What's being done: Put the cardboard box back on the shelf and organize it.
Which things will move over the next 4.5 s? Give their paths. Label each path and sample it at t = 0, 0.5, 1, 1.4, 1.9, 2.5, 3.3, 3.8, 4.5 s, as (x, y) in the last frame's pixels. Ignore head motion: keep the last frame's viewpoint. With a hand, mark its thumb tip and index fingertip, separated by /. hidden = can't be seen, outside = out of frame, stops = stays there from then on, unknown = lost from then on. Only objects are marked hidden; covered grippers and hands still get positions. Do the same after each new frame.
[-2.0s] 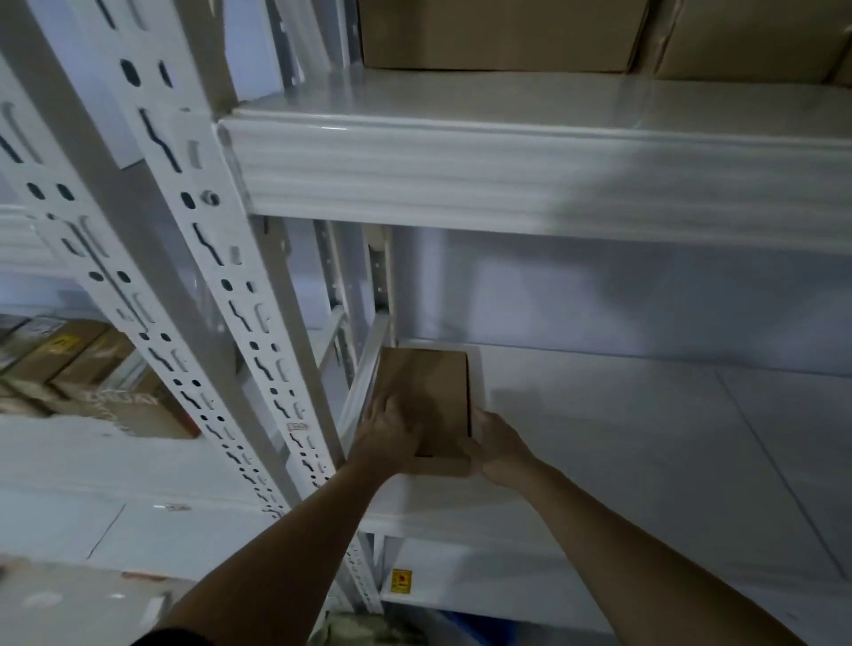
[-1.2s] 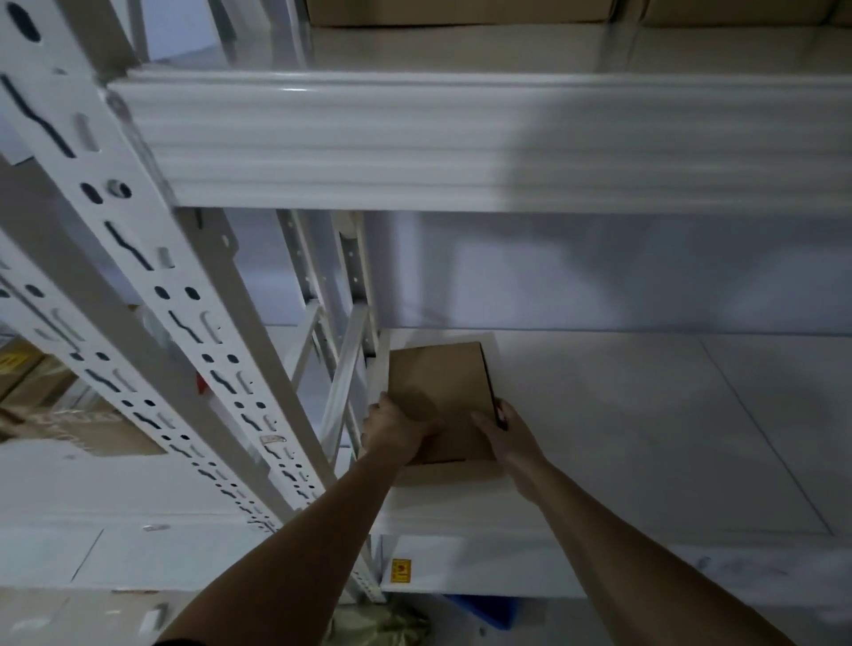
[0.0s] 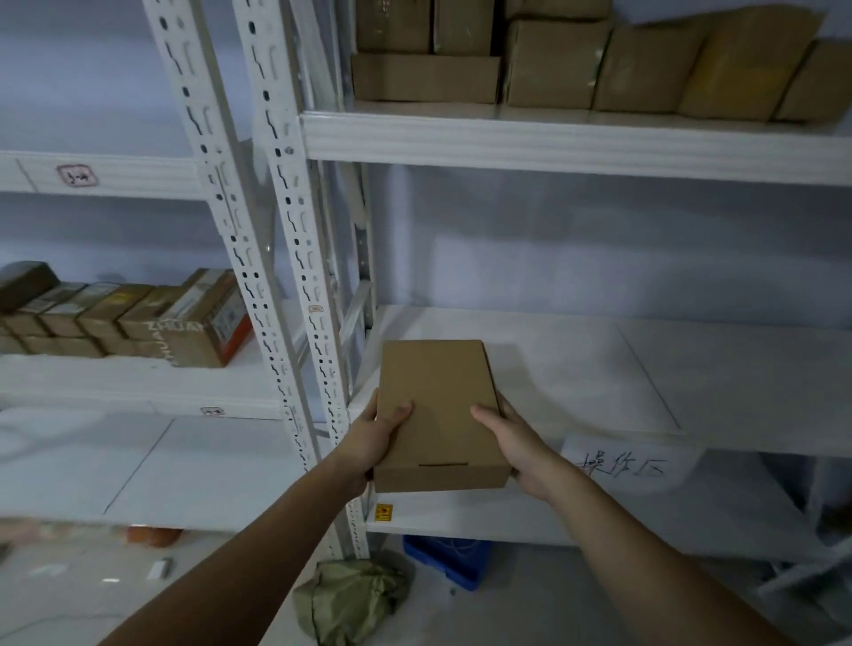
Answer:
flat brown cardboard box: (438, 413) (281, 430) (62, 431) (74, 363) (93, 299) (100, 278) (120, 287) stops
left hand: (414, 400)/(406, 388) (242, 426)/(243, 405) outside/(15, 409) (9, 353)/(16, 371) (49, 292)/(56, 298) (63, 264)/(70, 267) (82, 284)/(94, 282) (59, 269)/(84, 262) (178, 360)/(227, 319)
right hand: (471, 405)/(471, 390) (320, 415)/(325, 394) (107, 417)/(132, 398) (99, 350)/(138, 346) (121, 294)/(138, 295) (112, 270)/(155, 275) (133, 290)/(164, 280) (120, 280)/(157, 259) (192, 382)/(254, 343)

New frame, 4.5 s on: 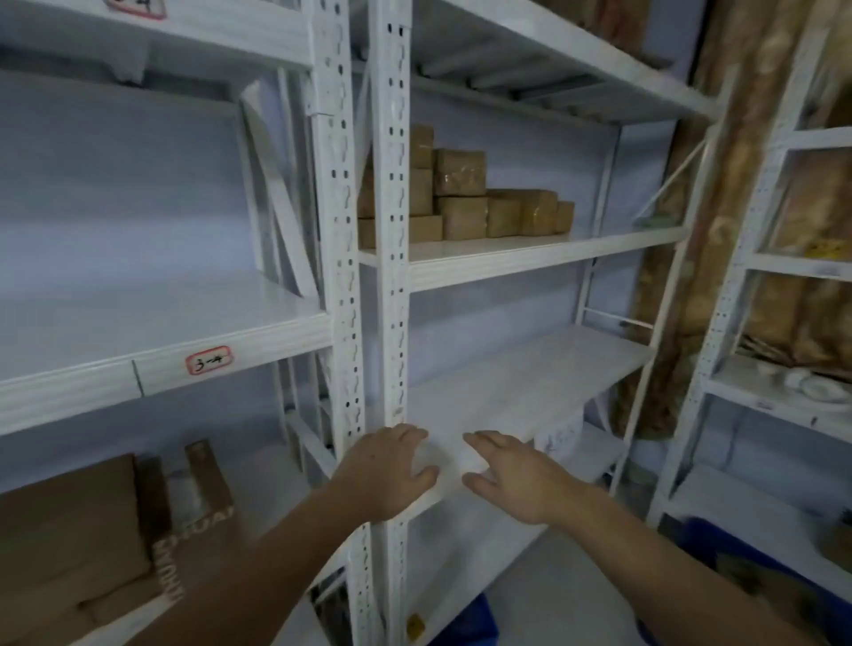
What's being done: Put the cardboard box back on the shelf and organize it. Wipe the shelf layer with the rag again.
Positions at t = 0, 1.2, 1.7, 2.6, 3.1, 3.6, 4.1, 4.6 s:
green rag: (655, 222) (655, 222) (655, 222) (655, 222) (651, 219) (645, 223) (647, 233) (599, 344)
left hand: (433, 464)/(420, 425) (674, 364)/(660, 351) (691, 322)/(677, 307) (666, 269)/(656, 262) (660, 270)/(649, 261) (656, 278)/(641, 270) (660, 287)/(640, 278) (621, 354)/(594, 348)
right hand: (459, 470)/(463, 426) (702, 376)/(699, 360) (711, 328)/(706, 311) (669, 254)/(670, 252) (658, 218)/(657, 215) (641, 223)/(645, 226) (654, 237)/(646, 235) (600, 333)/(593, 339)

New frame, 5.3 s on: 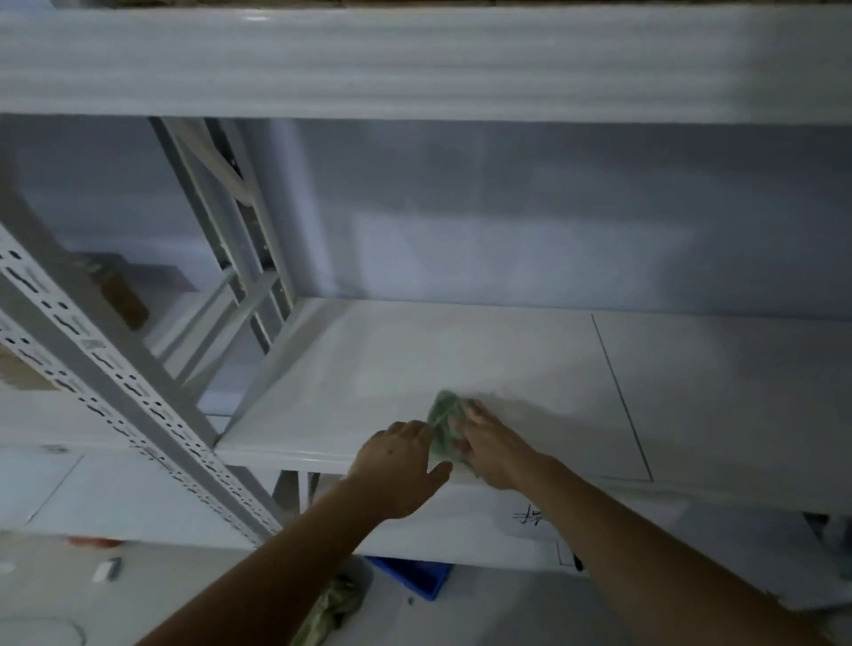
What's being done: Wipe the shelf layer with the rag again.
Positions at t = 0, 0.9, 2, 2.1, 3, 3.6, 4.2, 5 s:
green rag: (449, 425) (340, 388) (304, 399) (333, 399) (316, 378) (321, 389) (328, 334) (303, 322)
left hand: (451, 458)/(436, 430) (364, 413)/(364, 389) (325, 411)/(325, 394) (362, 419)/(365, 400) (289, 416)/(299, 398) (302, 424)/(299, 402) (294, 398)/(284, 367) (281, 395)/(272, 365)
right hand: (453, 440)/(452, 411) (343, 441)/(345, 387) (318, 461)/(308, 402) (347, 459)/(343, 401) (304, 404)/(313, 374) (325, 412)/(327, 392) (329, 336)/(336, 336) (302, 328)/(304, 311)

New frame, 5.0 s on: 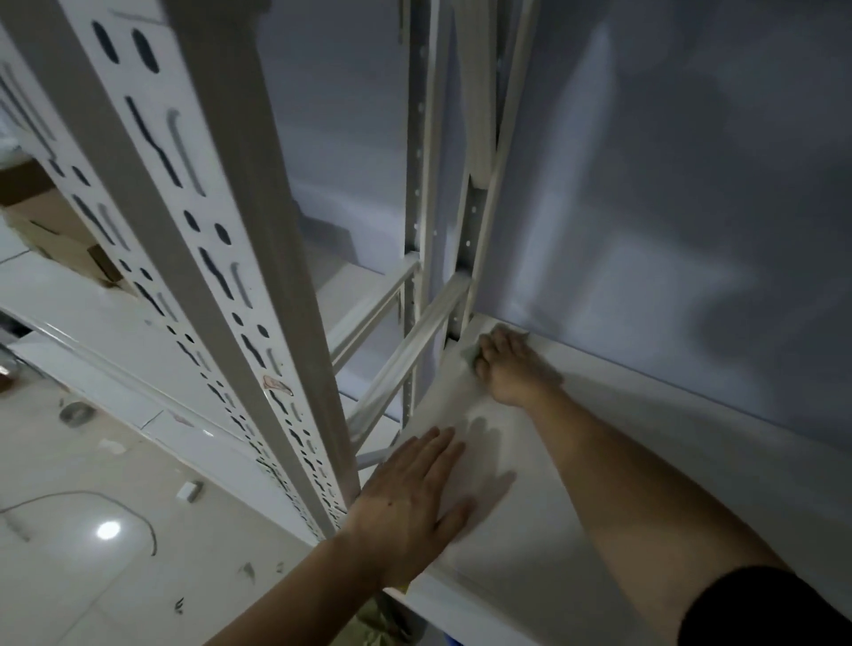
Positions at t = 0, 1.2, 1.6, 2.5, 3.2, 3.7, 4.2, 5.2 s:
green rag: (485, 353) (565, 419) (665, 425) (653, 569) (712, 633) (615, 467) (818, 464) outside
left hand: (474, 493)/(461, 428) (528, 545)/(510, 471) (581, 573)/(544, 487) outside/(631, 609) outside/(734, 608) outside/(697, 568) outside/(673, 562) outside
right hand: (479, 359)/(483, 333) (566, 440)/(559, 409) (676, 464)/(664, 452) (657, 636)/(608, 547) outside/(684, 628) (627, 499)/(611, 484) (810, 488)/(801, 469) outside

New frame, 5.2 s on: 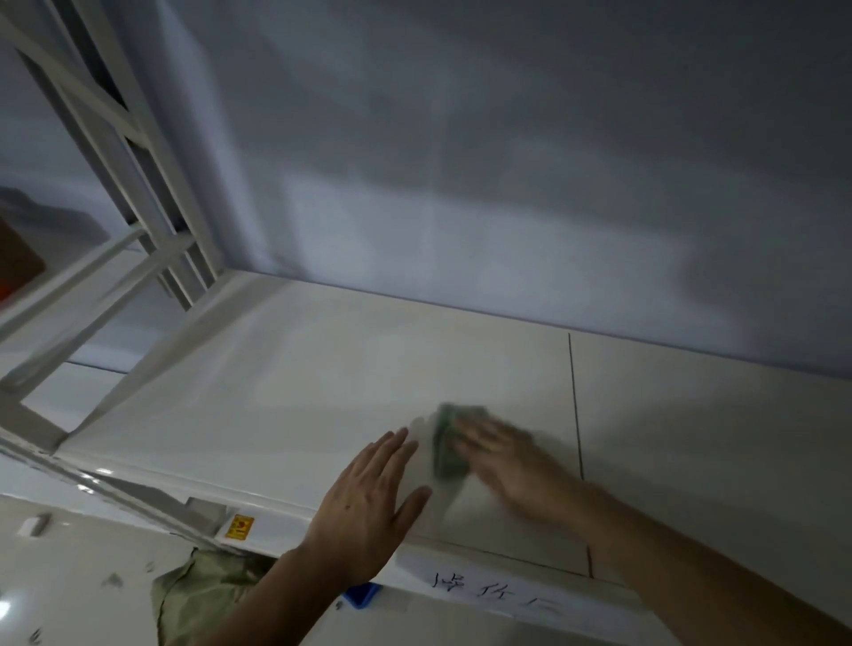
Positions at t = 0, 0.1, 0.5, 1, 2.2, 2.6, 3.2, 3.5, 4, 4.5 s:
green rag: (457, 440) (549, 358) (395, 413) (431, 386) (489, 510) (486, 433) (518, 409) (604, 364) (589, 422) (593, 503)
left hand: (428, 483)/(418, 428) (431, 485)/(415, 430) (424, 464)/(414, 418) (400, 489)/(387, 437) (459, 540)/(457, 473) (455, 512)/(453, 456) (515, 477)/(503, 430) (540, 463)/(523, 416) (561, 459)/(537, 418) (615, 503)/(582, 450)
right hand: (469, 471)/(447, 447) (560, 381)/(543, 374) (403, 455)/(385, 419) (446, 407)/(433, 386) (502, 549)/(495, 495) (481, 462)/(476, 441) (506, 447)/(499, 426) (592, 385)/(586, 368) (593, 455)/(571, 430) (604, 534)/(580, 490)

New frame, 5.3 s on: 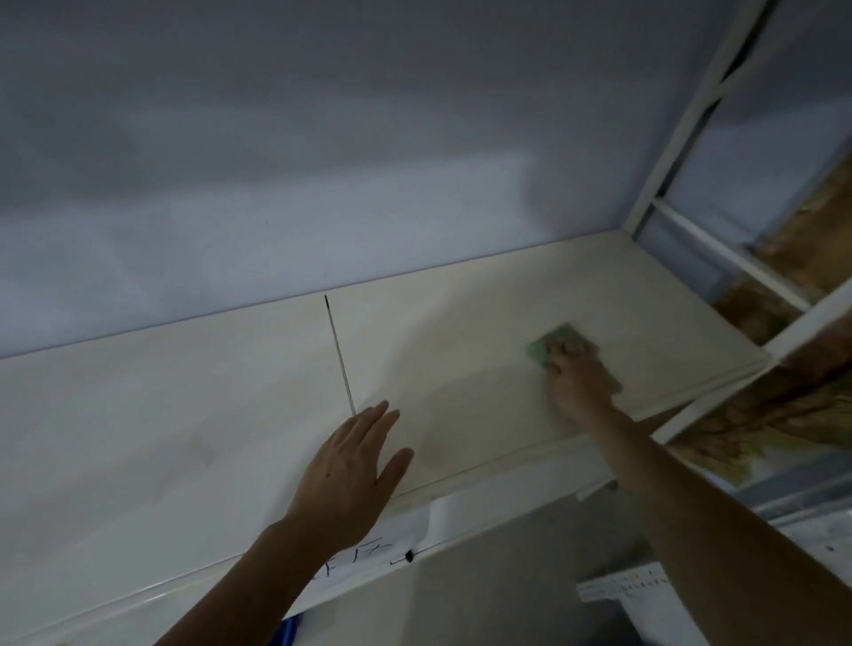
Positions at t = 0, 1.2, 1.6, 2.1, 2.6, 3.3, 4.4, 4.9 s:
green rag: (558, 348) (512, 289) (436, 304) (389, 352) (618, 316) (602, 349) (485, 309) (599, 312)
left hand: (408, 449)/(395, 405) (422, 383)/(405, 355) (413, 368)/(394, 341) (427, 376)/(409, 350) (529, 383)/(504, 356) (555, 375)/(528, 353) (502, 337)/(481, 319) (500, 347)/(473, 328)
right hand: (551, 369)/(548, 352) (506, 303)/(498, 295) (442, 311)/(435, 302) (404, 389)/(382, 372) (608, 335)/(603, 325) (603, 367)/(591, 359) (501, 325)/(491, 322) (590, 328)/(588, 314)

